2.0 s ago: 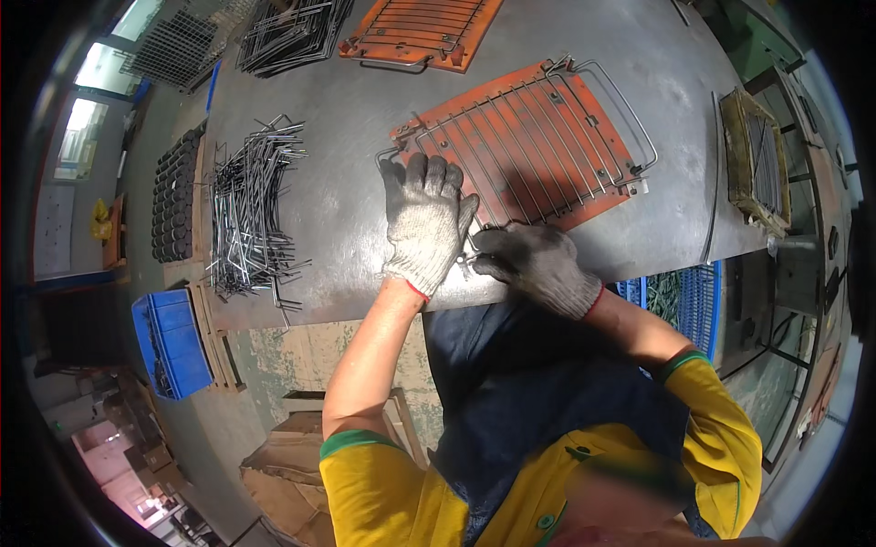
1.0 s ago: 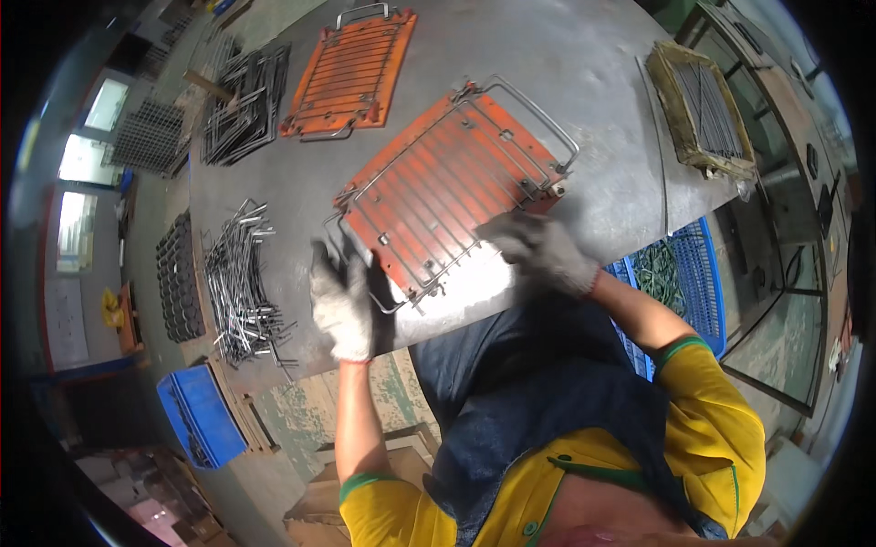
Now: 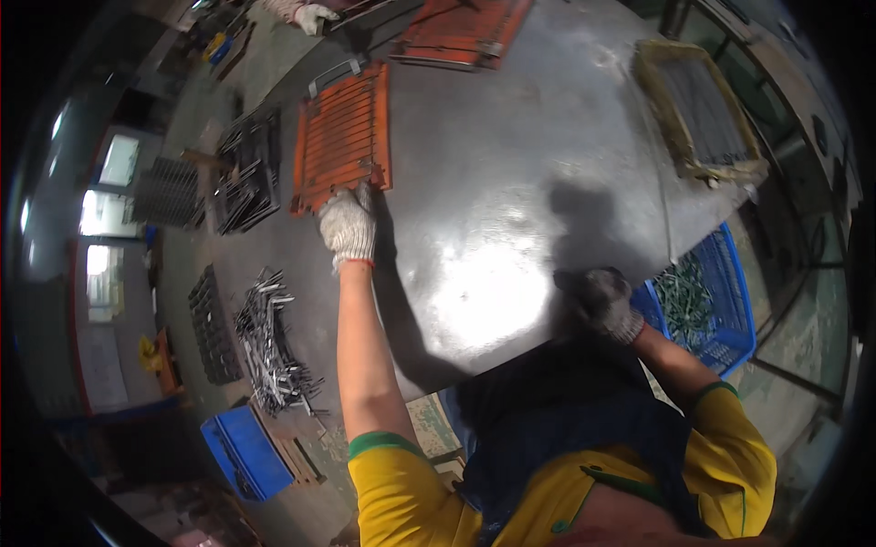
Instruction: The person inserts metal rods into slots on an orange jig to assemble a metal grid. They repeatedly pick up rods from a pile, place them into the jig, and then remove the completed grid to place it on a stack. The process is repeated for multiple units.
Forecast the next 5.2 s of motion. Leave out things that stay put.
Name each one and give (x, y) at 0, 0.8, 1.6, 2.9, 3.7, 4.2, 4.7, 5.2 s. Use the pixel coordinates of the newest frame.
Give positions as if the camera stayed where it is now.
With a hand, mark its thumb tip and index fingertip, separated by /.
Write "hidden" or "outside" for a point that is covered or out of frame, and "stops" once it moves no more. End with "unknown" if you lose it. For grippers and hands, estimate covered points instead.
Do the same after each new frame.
orange jig with narrow handles: (342, 137) (419, 272) (423, 244) (435, 245) stops
bundle of straight metal rods: hidden (680, 102) (693, 95) (463, 272) (495, 298) (449, 254) (449, 203) (469, 229)
left hand: (363, 186)/(347, 201) (391, 368)/(372, 358) (334, 301)/(319, 285) (472, 293)/(470, 260) (514, 314)/(518, 294) (450, 240)/(470, 239) (439, 202)/(451, 211) (474, 211)/(455, 184)
right hand: (565, 303)/(561, 280) (674, 112)/(680, 108) (688, 94)/(691, 103) (487, 305)/(491, 289) (497, 319)/(479, 298) (489, 305)/(482, 306) (500, 237)/(463, 243) (503, 256)/(510, 235)

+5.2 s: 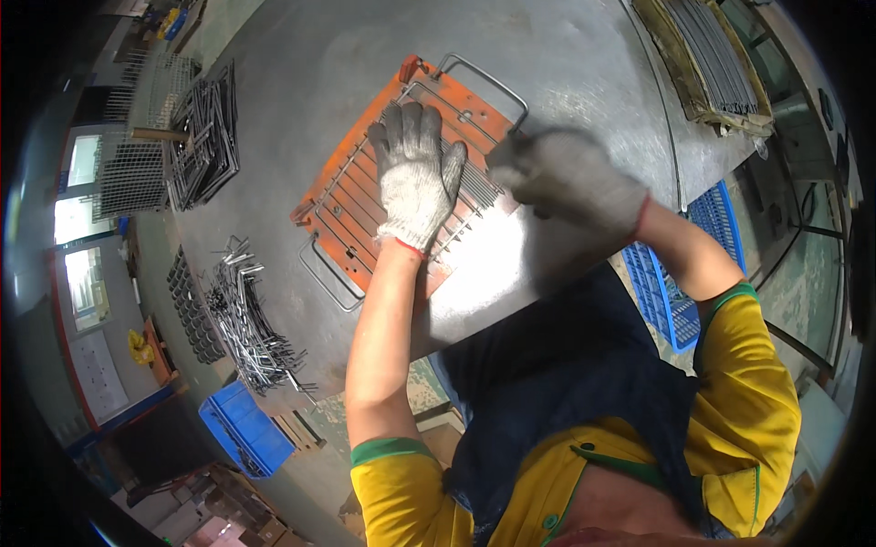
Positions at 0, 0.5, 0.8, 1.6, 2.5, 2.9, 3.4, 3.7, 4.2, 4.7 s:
bundle of straight metal rods: (454, 167) (429, 186) (427, 190) (411, 190) (406, 197) (404, 199) stops
single straight metal rod: hidden hidden hidden hidden hidden hidden (329, 195) (316, 147) hidden hidden
left hand: (461, 146)/(436, 115) (439, 184)/(428, 143) (451, 178)/(433, 139) (472, 182)/(447, 133) (389, 252)/(370, 210) (393, 242)/(370, 211) (333, 158)/(315, 163) (317, 134)/(296, 128) (376, 205)/(353, 180) (230, 317)/(227, 318)
right hand: (498, 197)/(504, 173) (502, 117)/(498, 96) (496, 107)/(496, 93) (499, 94)/(501, 85) (500, 93)/(500, 81) (504, 93)/(503, 81) (510, 94)/(508, 84) (524, 105)/(518, 92) (632, 60)/(620, 55) (685, 39)/(681, 23)

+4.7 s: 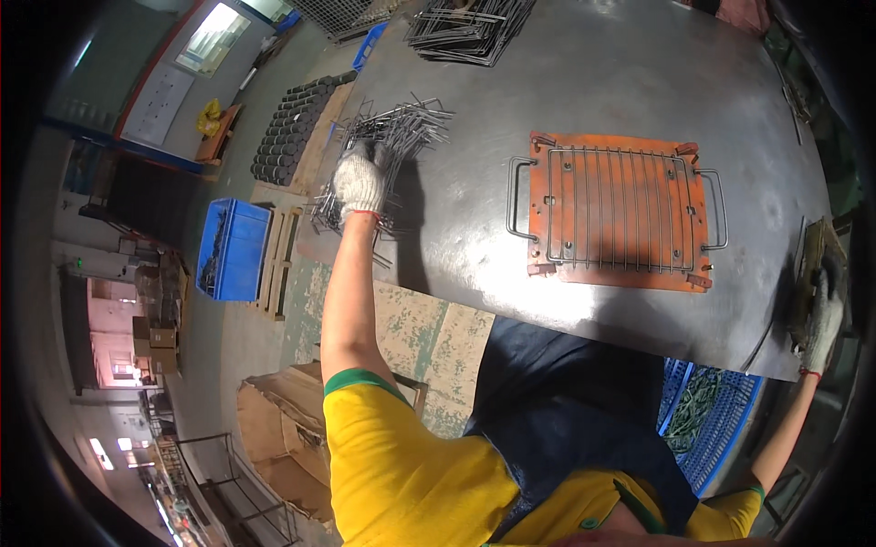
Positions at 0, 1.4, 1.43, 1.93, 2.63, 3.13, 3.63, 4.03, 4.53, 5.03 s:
bent metal wire: hidden (411, 111) (427, 110) (677, 233) (686, 219) hidden hidden hidden hidden hidden
bent metal wire: hidden (489, 214) (489, 214) (489, 214) (489, 214) (489, 214) (480, 244) (499, 255) (495, 286) (566, 203)
left hand: (384, 146)/(376, 144) (432, 109)/(439, 114) (445, 108)/(454, 114) (678, 220)/(679, 230) (684, 231)/(683, 198) (642, 221)/(647, 195) (518, 288)/(498, 253) (532, 299)/(516, 269) (479, 286)/(485, 277) (576, 204)/(560, 185)
right hand: (818, 278)/(822, 267) (626, 299)/(626, 281) (628, 295)/(629, 274) (702, 269)/(686, 264) (694, 267)/(714, 247) (708, 261)/(716, 245) (715, 277)/(721, 259) (533, 344)/(519, 342) (530, 357)/(523, 342) (554, 252)/(535, 266)

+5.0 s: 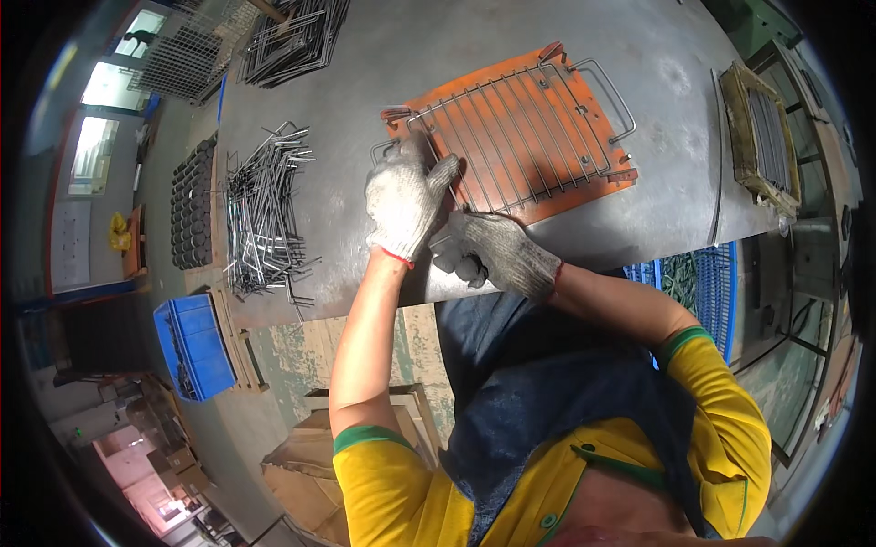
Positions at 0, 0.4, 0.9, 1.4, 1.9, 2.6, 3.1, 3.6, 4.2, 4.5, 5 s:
orange jig with wide handles and metal clamps: outside outside outside outside outside outside outside (499, 31) (506, 157) (508, 153) (496, 149)
orange jig with narrow handles: (509, 142) (509, 142) (509, 142) (509, 142) (509, 142) (554, 126) outside stops
bundle of straight metal rods: (506, 142) (506, 142) (506, 142) (506, 142) (506, 142) (564, 122) (619, 19) (619, 19) hidden hidden hidden
bundle of straight metal rods: hidden hidden hidden hidden hidden hidden hidden hidden (756, 132) (764, 140) (777, 116)
left hand: (454, 161)/(430, 150) (456, 165)/(445, 150) (451, 170)/(443, 143) (444, 175)/(432, 153) (452, 172)/(438, 157) (477, 189)/(500, 203) (441, 77)/(456, 71) (422, 100)/(444, 87) (395, 222)/(419, 216) (387, 194)/(402, 189) (390, 181)/(397, 176)
right hand: (452, 219)/(440, 241) (453, 214)/(438, 235) (471, 239)/(461, 222) (434, 161)/(422, 143) (421, 139)/(417, 128) (645, 214)/(640, 187) (636, 221)/(635, 192) (632, 212)/(635, 181) (744, 125)/(743, 124) (757, 129)/(755, 135) (771, 97)/(760, 104)

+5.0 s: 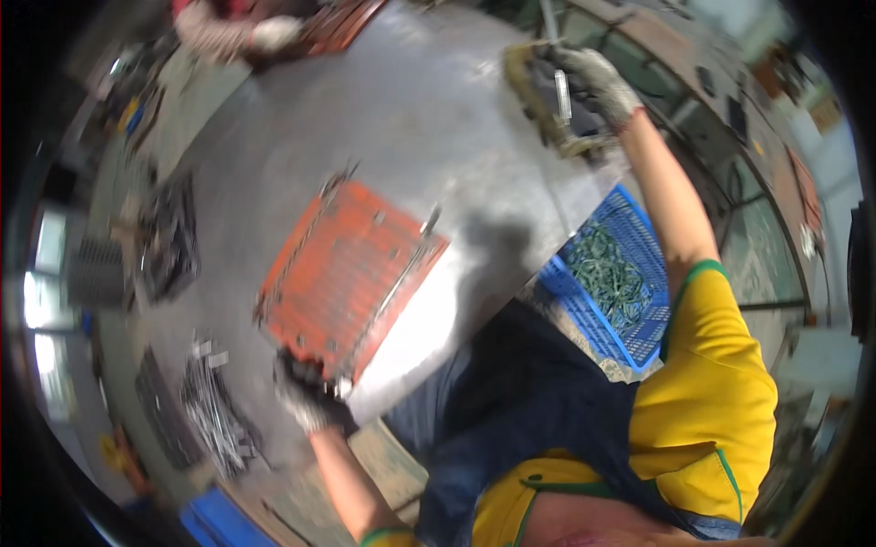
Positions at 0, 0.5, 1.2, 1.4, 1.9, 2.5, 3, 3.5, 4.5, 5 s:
bundle of straight metal rods: (557, 68) (363, 297) (367, 320) (382, 335) (342, 242) (358, 249) (356, 276) (347, 286) (337, 296) (339, 309)
left hand: (280, 357)/(286, 348) (378, 302)/(367, 276) (389, 324)/(382, 300) (414, 327)/(410, 312) (338, 238)/(357, 234) (357, 235)/(341, 215) (385, 262)/(368, 231) (370, 288)/(352, 252) (334, 323)/(312, 294) (332, 328)/(315, 314)
right hand: (539, 58)/(537, 72) (400, 324)/(395, 316) (396, 332)/(384, 335) (411, 338)/(398, 323) (371, 278)/(363, 287) (376, 284)/(377, 283) (406, 203)/(395, 182) (414, 208)/(397, 185) (409, 186)/(400, 177) (428, 188)/(424, 180)

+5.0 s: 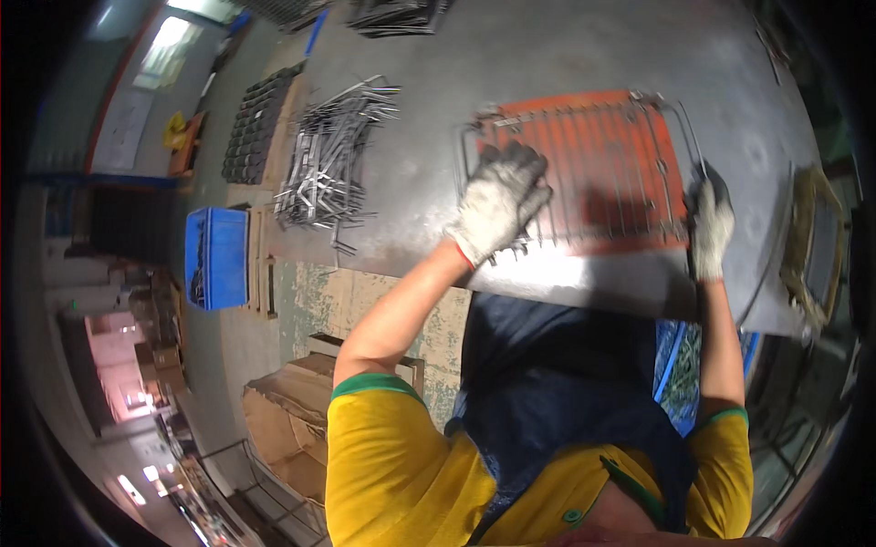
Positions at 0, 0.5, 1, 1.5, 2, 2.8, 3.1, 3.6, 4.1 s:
bent metal wire: hidden hidden (342, 121) (629, 172) (655, 198) hidden hidden hidden hidden
bent metal wire: hidden hidden hidden (387, 179) (387, 179) (387, 179) (372, 169) (342, 167) (517, 207)
left hand: (548, 191)/(543, 165) (346, 142)/(336, 147) (331, 109)/(345, 105) (648, 193)/(651, 200) (663, 196)/(649, 182) (476, 123)/(468, 120) (376, 157)/(366, 166) (325, 145)/(335, 148) (517, 187)/(520, 196)
right hand: (706, 180)/(703, 169) (710, 202)/(711, 188) (705, 202)/(705, 184) (678, 237)/(660, 232) (678, 240)/(667, 237) (686, 233)/(703, 208) (685, 232)/(699, 207) (706, 237)/(722, 206) (543, 262)/(541, 244)

